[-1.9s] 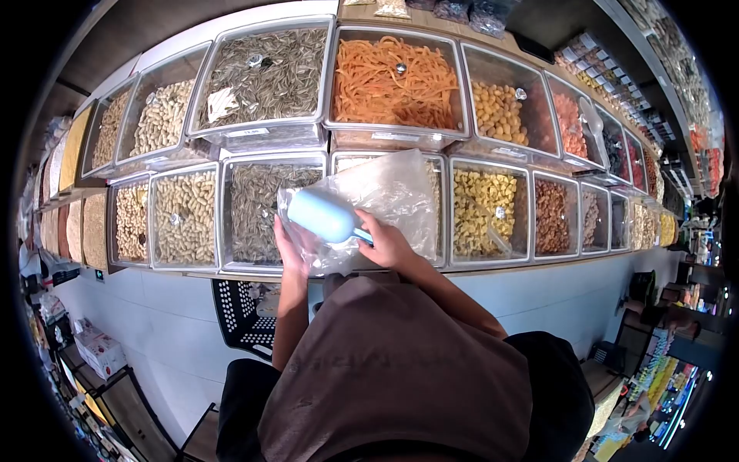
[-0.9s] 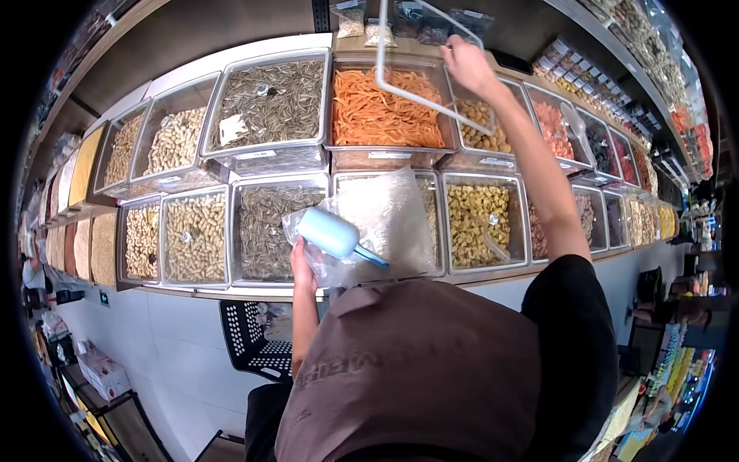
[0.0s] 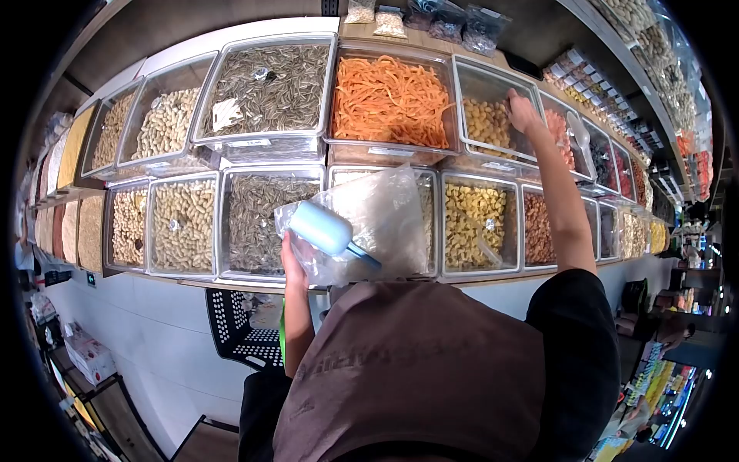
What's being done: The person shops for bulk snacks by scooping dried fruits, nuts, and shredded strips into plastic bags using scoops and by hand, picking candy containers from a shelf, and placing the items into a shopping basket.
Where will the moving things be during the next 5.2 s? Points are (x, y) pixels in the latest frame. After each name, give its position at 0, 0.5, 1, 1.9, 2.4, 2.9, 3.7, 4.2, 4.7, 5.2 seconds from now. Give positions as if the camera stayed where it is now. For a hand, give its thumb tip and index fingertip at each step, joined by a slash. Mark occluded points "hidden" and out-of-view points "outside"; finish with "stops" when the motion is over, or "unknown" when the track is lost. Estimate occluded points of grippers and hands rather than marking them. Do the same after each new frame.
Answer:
light blue plastic scoop: (327, 232) (338, 230) (361, 213) (377, 216) (377, 216) (377, 216) (454, 160) (473, 86) (471, 81) (479, 90)
clear plastic bag: (360, 224) (365, 227) (382, 230) (403, 226) (403, 226) (352, 253) (241, 252) (306, 251) (294, 240) (295, 215)
clear bin lid with knob: (500, 106) (508, 115) (508, 115) (527, 108) (527, 105) (544, 165) (544, 165) (521, 119) (515, 104) (503, 97)
left hand: (285, 232)/(299, 226) (285, 246)/(309, 232) (351, 244)/(349, 240) (474, 128)/(471, 117) (386, 158)/(380, 141) (313, 258)/(308, 254) (195, 258)/(183, 247) (287, 237)/(283, 237) (276, 231)/(274, 234) (238, 203)/(225, 197)
right hand: (505, 101)/(511, 97) (386, 275)/(391, 256) (394, 262)/(398, 246) (497, 128)/(505, 118) (490, 130)/(502, 123) (403, 252)/(415, 239) (464, 214)/(468, 214) (478, 130)/(499, 133) (477, 122)/(493, 125) (492, 118)/(506, 121)

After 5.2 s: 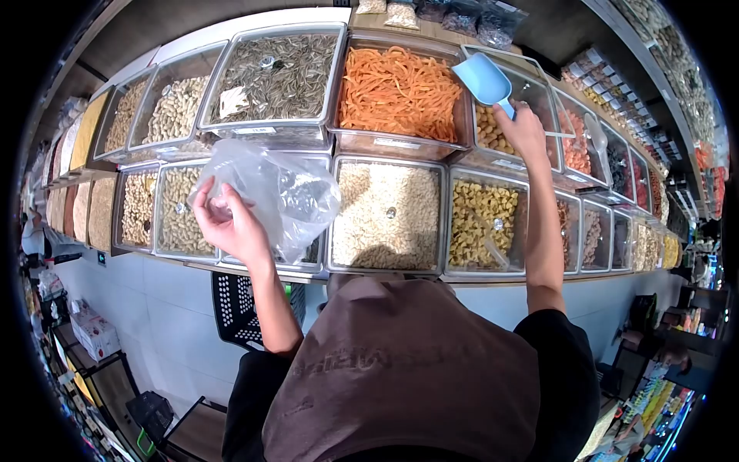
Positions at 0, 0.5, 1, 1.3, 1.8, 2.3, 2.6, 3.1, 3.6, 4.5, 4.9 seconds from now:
light blue plastic scoop: (486, 82) (451, 74) (432, 70) (439, 71) (464, 81) (459, 103) (466, 110) (486, 114) (523, 178) (447, 248) (364, 237)
clear plastic bag: (274, 199) (340, 98) (371, 101) (386, 95) (405, 69) (484, 80) (597, 231) (462, 379) (450, 273) (385, 307) (420, 299)
scooped orange dried strips: hidden hidden hidden hidden hidden (466, 110) (469, 108) (488, 116) (528, 199) (448, 275) (386, 267)
left hand: (225, 185)/(214, 180) (357, 44)/(354, 40) (385, 76)/(377, 75) (407, 74)/(411, 76) (441, 54)/(438, 48) (438, 36)/(436, 32) (405, 117)/(348, 84) (375, 296)/(320, 242) (442, 227)/(430, 192) (421, 273)/(428, 237) (454, 298)/(472, 257)
right hand: (496, 109)/(512, 114) (460, 103)/(461, 106) (435, 89)/(446, 94) (439, 90)/(446, 99) (462, 87)/(459, 101) (481, 114)/(473, 128) (492, 126)/(476, 142) (517, 136)/(503, 150) (566, 220)/(549, 244) (483, 276)/(478, 295) (412, 259)/(407, 269)

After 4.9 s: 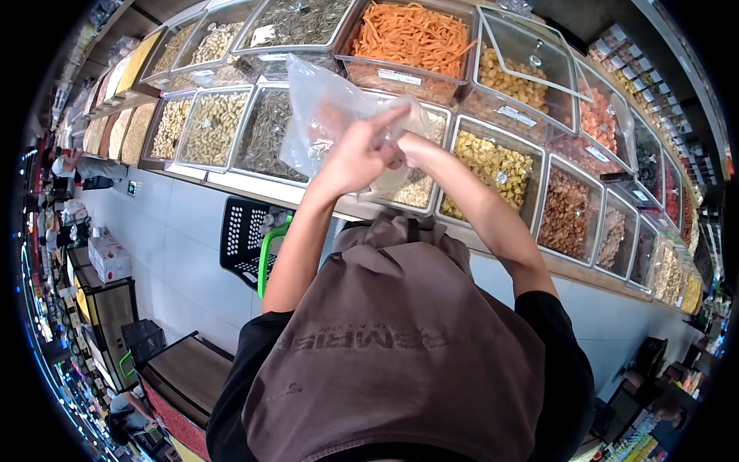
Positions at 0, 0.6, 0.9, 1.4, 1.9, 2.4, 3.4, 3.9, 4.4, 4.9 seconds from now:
light blue plastic scoop: (341, 129) (360, 105) (440, 25) (432, 9) (424, 8) (410, 9) (446, 19) (451, 31) (452, 24) (409, 29)
clear plastic bag: (335, 121) (327, 121) (324, 55) (343, 30) (346, 48) (348, 52) (391, 30) (349, 32) (353, 66) (352, 82)
scooped orange dried strips: (330, 120) (319, 131) (321, 102) (348, 63) hidden hidden (388, 69) (380, 71) (380, 43) (380, 12)
left hand: (389, 155)/(411, 116) (301, 111)/(286, 74) (295, 28)/outside outside (386, 16)/(379, 16) (384, 14)/(386, 18) outside (326, 37)/(306, 10) (338, 66)/(312, 26) (343, 63)/(317, 30)
right hand: (368, 135)/(363, 147) (403, 127)/(420, 127) (462, 54)/(465, 68) (449, 36)/(452, 30) (428, 29)/(440, 33) (410, 26)/(423, 34) (448, 26)/(442, 37) (456, 27)/(449, 37) (458, 17)/(450, 32) (434, 25)/(419, 48)

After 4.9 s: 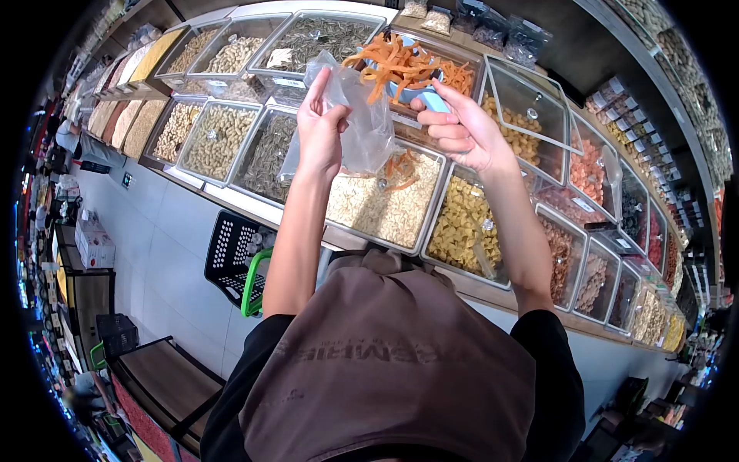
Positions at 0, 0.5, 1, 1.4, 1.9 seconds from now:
light blue plastic scoop: (413, 84) (368, 106) (291, 137) (297, 104) (304, 72)
clear plastic bag: (356, 127) (320, 131) (259, 104) (270, 98) (272, 74)
scooped orange dried strips: (390, 66) (352, 98) (282, 127) (280, 101) (277, 74)
left hand: (350, 109)/(331, 72) (304, 119)/(290, 83) (246, 133)/(247, 87) (255, 144)/(284, 104) (250, 94)/(247, 65)
right hand: (436, 82)/(420, 104) (406, 114)/(393, 149) (311, 133)/(303, 157) (293, 116)/(288, 123) (315, 80)/(329, 83)

